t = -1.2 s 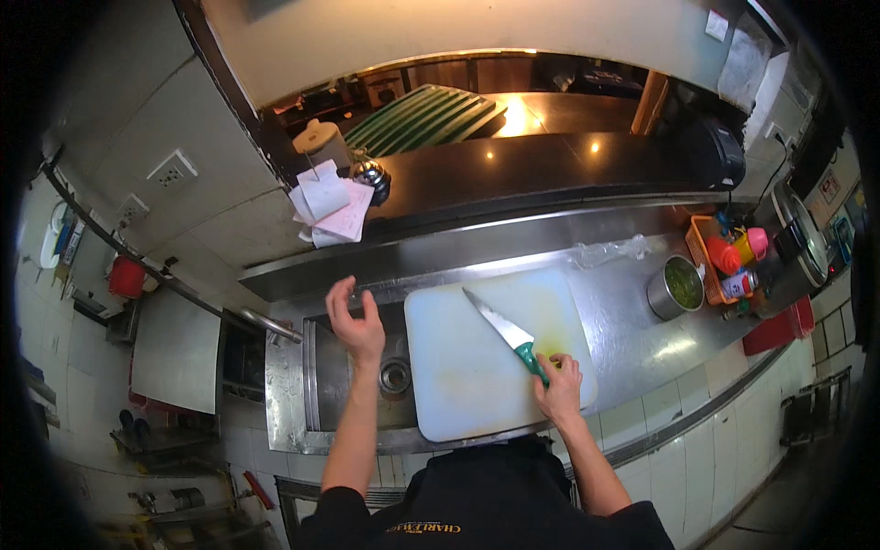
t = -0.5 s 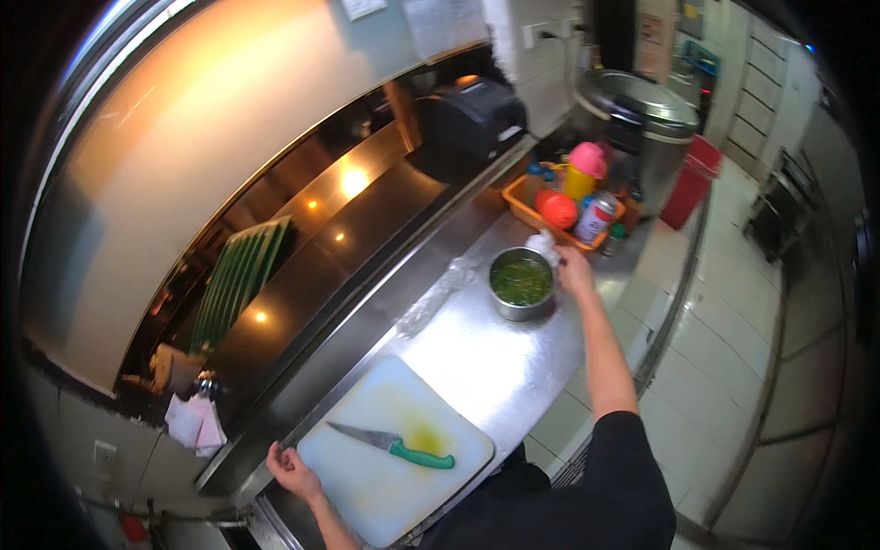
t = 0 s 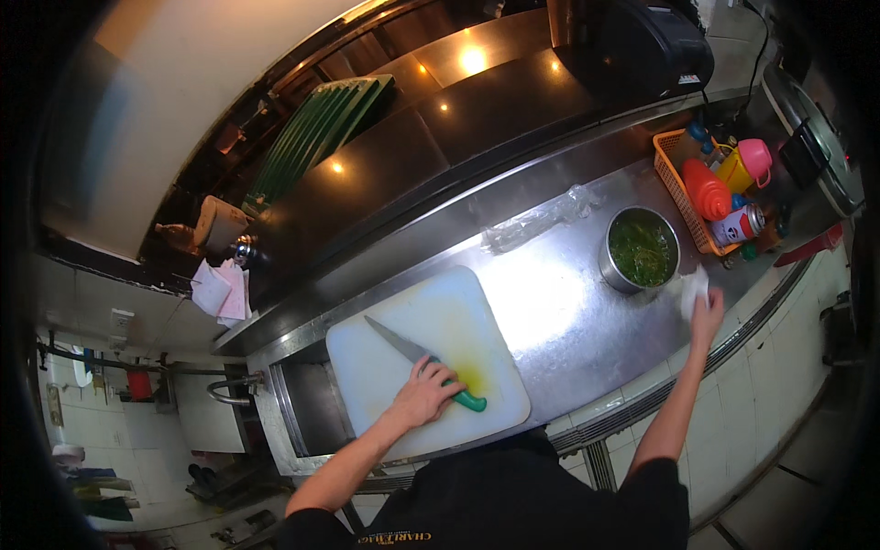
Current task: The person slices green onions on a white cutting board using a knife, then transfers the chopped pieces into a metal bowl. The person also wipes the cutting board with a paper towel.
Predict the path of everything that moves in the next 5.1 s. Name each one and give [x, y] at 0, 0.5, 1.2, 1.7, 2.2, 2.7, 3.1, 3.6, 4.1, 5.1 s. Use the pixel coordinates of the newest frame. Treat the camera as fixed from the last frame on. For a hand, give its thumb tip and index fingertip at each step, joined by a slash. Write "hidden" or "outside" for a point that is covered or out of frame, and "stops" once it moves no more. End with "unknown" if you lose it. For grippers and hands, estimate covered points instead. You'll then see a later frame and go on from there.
green-handled knife: [424, 359] [298, 401] [331, 435] [334, 436] [334, 439] [335, 436] [336, 436] [291, 454] [285, 448] [354, 411]
crumpled white paper towel: [693, 290] [492, 391] [364, 372] [322, 380] [338, 347] [390, 307] [415, 388] [346, 405] [335, 410] [307, 445]
left hand: [447, 400]/[463, 381] [342, 411]/[348, 387] [371, 453]/[370, 452] [378, 451]/[374, 448] [384, 460]/[373, 450] [384, 456]/[373, 447] [385, 455]/[375, 448] [332, 472]/[331, 468] [331, 466]/[336, 455] [383, 475]/[386, 475]
right hand: [695, 296]/[699, 291] [519, 399]/[528, 382] [426, 369]/[432, 353] [370, 371]/[367, 351] [375, 351]/[371, 333] [409, 318]/[405, 299] [473, 378]/[469, 357] [411, 403]/[395, 379] [394, 413]/[379, 393] [359, 426]/[364, 414]

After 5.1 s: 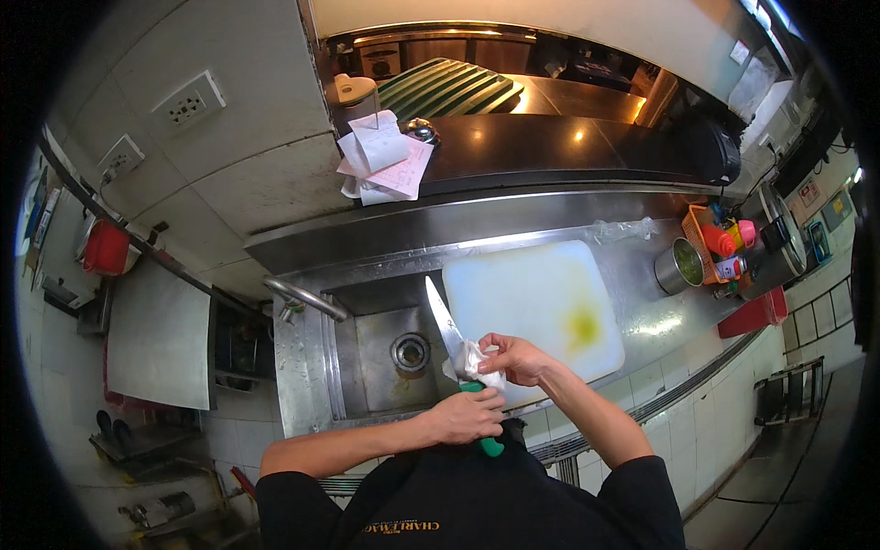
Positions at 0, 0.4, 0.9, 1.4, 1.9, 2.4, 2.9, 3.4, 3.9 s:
green-handled knife: [458, 355] [475, 338] [449, 370] [414, 353] [425, 370] [401, 379] [382, 366] [375, 367] [418, 347]
crumpled white paper towel: [476, 364] [488, 338] [467, 317] [463, 337] [452, 318] [496, 315] [603, 309] [526, 251] [507, 342]
left hand: [480, 434]/[486, 432] [455, 401]/[458, 362] [439, 405]/[433, 414] [421, 388]/[416, 389] [428, 406]/[417, 406] [404, 414]/[400, 419] [387, 404]/[390, 404] [380, 401]/[379, 404] [421, 377]/[421, 378]
right hand: [478, 367]/[479, 355] [483, 338]/[501, 336] [471, 314]/[483, 301] [479, 327]/[469, 320] [448, 314]/[452, 302] [500, 339]/[495, 312] [595, 315]/[603, 301] [514, 268]/[519, 248] [504, 351]/[503, 333]

